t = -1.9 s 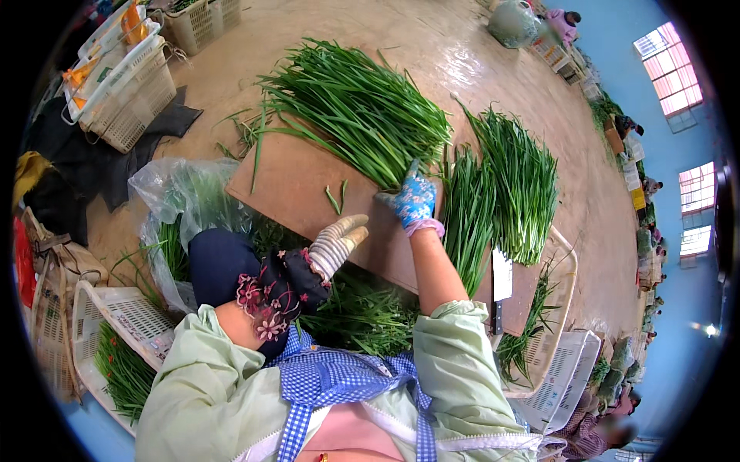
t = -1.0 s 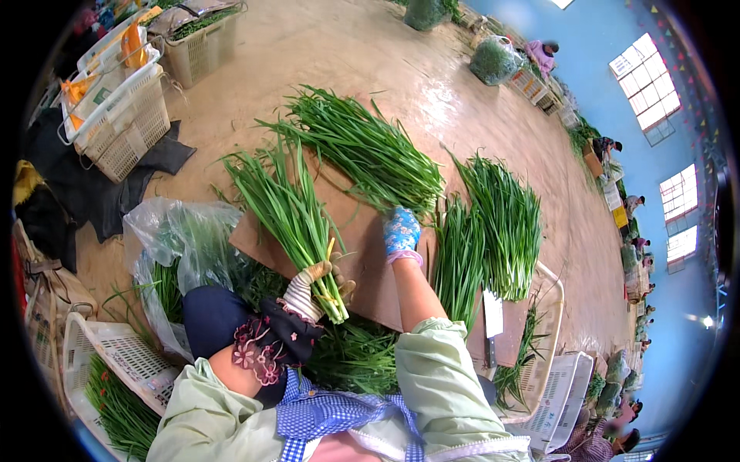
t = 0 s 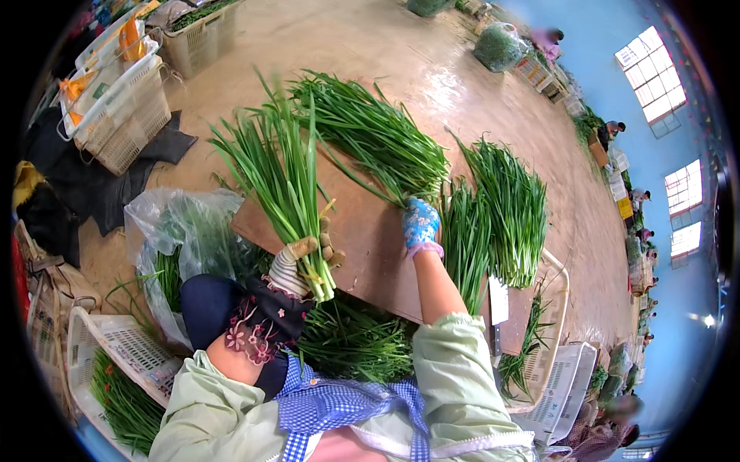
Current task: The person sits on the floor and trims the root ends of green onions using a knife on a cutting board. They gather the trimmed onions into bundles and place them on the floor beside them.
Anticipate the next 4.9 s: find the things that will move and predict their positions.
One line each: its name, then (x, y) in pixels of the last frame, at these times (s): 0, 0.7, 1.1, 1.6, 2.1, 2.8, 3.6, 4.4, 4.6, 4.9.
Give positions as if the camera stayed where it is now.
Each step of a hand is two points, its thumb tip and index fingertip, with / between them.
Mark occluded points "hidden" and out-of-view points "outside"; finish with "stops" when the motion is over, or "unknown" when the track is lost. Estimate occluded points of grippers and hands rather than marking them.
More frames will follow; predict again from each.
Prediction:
small bunch of green onions: (286, 191) (296, 205) (292, 207) (246, 194) (259, 189) (237, 195) (259, 188) (299, 207) (301, 215) (294, 212)
left hand: (310, 242)/(324, 225) (327, 247)/(330, 242) (308, 240)/(319, 231) (268, 213)/(282, 203) (288, 227)/(297, 212) (259, 214)/(273, 195) (282, 212)/(292, 201) (319, 243)/(328, 242) (315, 247)/(330, 239) (302, 257)/(325, 240)
right hand: (402, 210)/(407, 204) (350, 279)/(352, 273) (351, 282)/(350, 280) (374, 236)/(377, 225) (401, 136)/(422, 132) (323, 188)/(331, 164) (390, 229)/(396, 228) (346, 271)/(351, 265) (361, 286)/(363, 282) (364, 297)/(352, 297)

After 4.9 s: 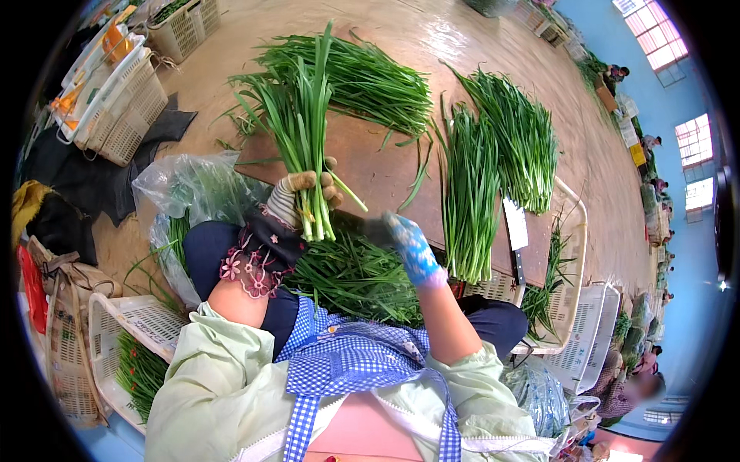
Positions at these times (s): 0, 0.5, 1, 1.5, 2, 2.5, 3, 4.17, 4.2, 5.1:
small bunch of green onions: (301, 139) (311, 132) (294, 127) (333, 169) (339, 187) (336, 79) (385, 76) (254, 161) (253, 162) (283, 190)
left hand: (312, 179)/(335, 164) (314, 183)/(333, 168) (313, 165)/(327, 152) (358, 221)/(366, 217) (358, 283)/(362, 264) (384, 132)/(390, 88) (398, 111)/(396, 94) (213, 126)/(223, 120) (213, 127)/(224, 120) (252, 144)/(267, 140)
right hand: (380, 222)/(368, 225) (369, 228)/(368, 228) (401, 167)/(410, 167) (372, 190)/(353, 197) (346, 254)/(334, 238) (354, 198)/(349, 147) (364, 145)/(374, 105) (396, 263)/(396, 253) (392, 252)/(391, 242) (363, 213)/(369, 203)

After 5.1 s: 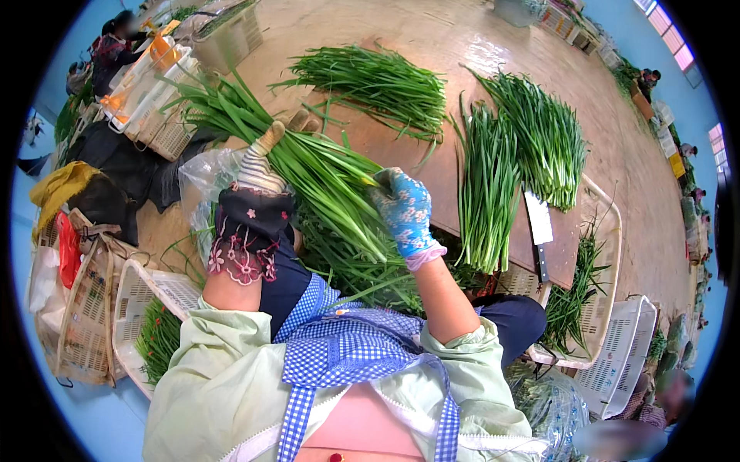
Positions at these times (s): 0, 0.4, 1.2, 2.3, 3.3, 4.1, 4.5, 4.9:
small bunch of green onions: (301, 162) (283, 166) (272, 172) (289, 178) (270, 167) (274, 171) (292, 175) (283, 181)
left hand: (277, 123)/(289, 121) (256, 130)/(266, 127) (236, 137)/(249, 129) (251, 139)/(262, 130) (228, 140)/(239, 130) (244, 150)/(251, 138) (264, 147)/(277, 137) (245, 147)/(256, 141)
right hand: (374, 189)/(379, 180) (405, 234)/(409, 228) (408, 247)/(412, 241) (372, 218)/(366, 204) (360, 236)/(362, 224) (361, 222)/(355, 221) (380, 243)/(377, 241) (385, 248)/(385, 245)

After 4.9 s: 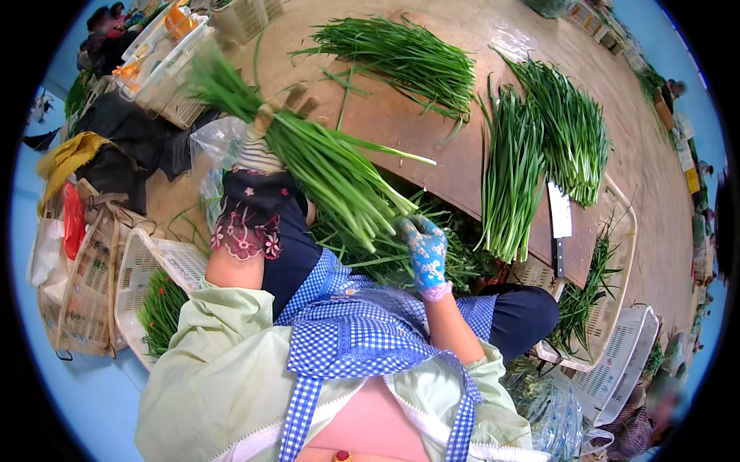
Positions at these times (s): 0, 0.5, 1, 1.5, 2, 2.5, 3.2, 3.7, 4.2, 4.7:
small bunch of green onions: (301, 147) (298, 154) (294, 176) (293, 153) (320, 137) (329, 107) (295, 98) (326, 115) (290, 103) (304, 107)
left hand: (261, 109)/(274, 104) (240, 106)/(261, 100) (235, 118)/(242, 129) (224, 103)/(247, 90) (272, 81)/(289, 80) (296, 56)/(318, 59) (252, 56)/(269, 58) (286, 61)/(304, 67) (243, 59)/(257, 59) (249, 64)/(270, 66)
right hand: (403, 226)/(403, 223) (360, 193)/(353, 175) (344, 189)/(349, 138) (415, 235)/(411, 214) (402, 199)/(398, 196) (398, 158)/(402, 147) (414, 231)/(414, 211) (400, 173)/(398, 158) (414, 244)/(419, 232) (421, 198)/(423, 199)

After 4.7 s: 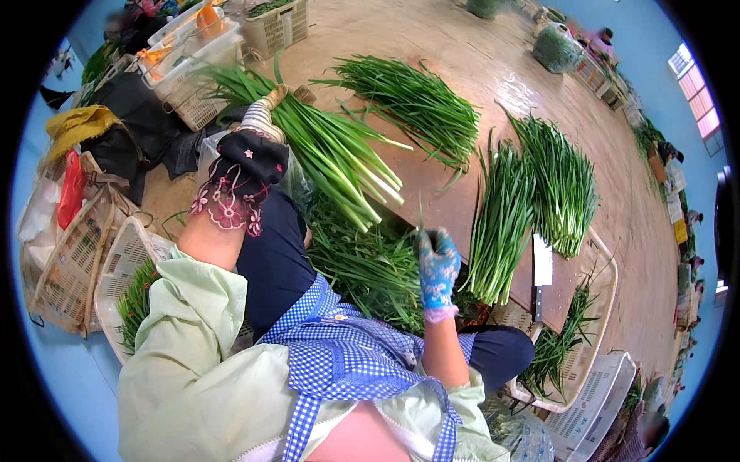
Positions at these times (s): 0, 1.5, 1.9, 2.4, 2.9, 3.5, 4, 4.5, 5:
small bunch of green onions: (318, 136) (305, 134) (311, 141) (322, 143) (316, 136) (329, 142) (335, 148) (313, 133) (341, 137)
left hand: (276, 85)/(294, 91) (265, 93)/(273, 96) (281, 98)/(292, 101) (285, 107)/(298, 113) (279, 89)/(291, 91) (295, 92)/(309, 93) (314, 101)/(333, 102) (285, 76)/(298, 82) (341, 93)/(346, 99)
right hand: (414, 235)/(416, 236) (397, 236)/(396, 228) (395, 219)/(386, 217) (387, 206)/(380, 202) (408, 233)/(420, 218) (426, 235)/(423, 232) (382, 218)/(389, 222) (416, 265)/(428, 252) (341, 240)/(341, 226)

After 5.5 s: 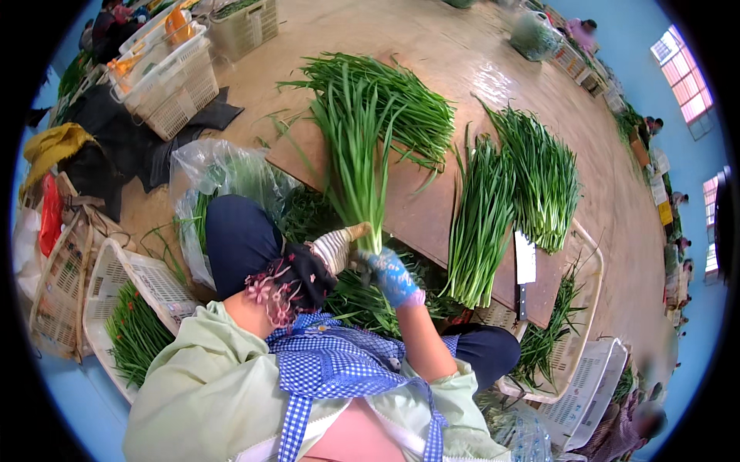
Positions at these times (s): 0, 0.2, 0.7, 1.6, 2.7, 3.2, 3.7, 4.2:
small bunch of green onions: (358, 162) (352, 186) (361, 188) (469, 200) hidden hidden hidden hidden
large bunch of green onions: (395, 102) (395, 102) (395, 102) (395, 102) (395, 102) (378, 102) (352, 120) (341, 114)
left hand: (365, 224)/(378, 233) (373, 234)/(385, 230) (382, 240)/(393, 239) (473, 257)/(457, 208) (474, 256)/(459, 217) (387, 167)/(386, 175) (370, 163)/(373, 170) (360, 142)/(375, 151)
right hand: (360, 252)/(359, 260) (382, 270)/(383, 266) (370, 268)/(401, 240) (436, 282)/(460, 269) (443, 159)/(461, 118) (423, 141)/(426, 125) (422, 132)/(428, 128) (365, 133)/(366, 138)

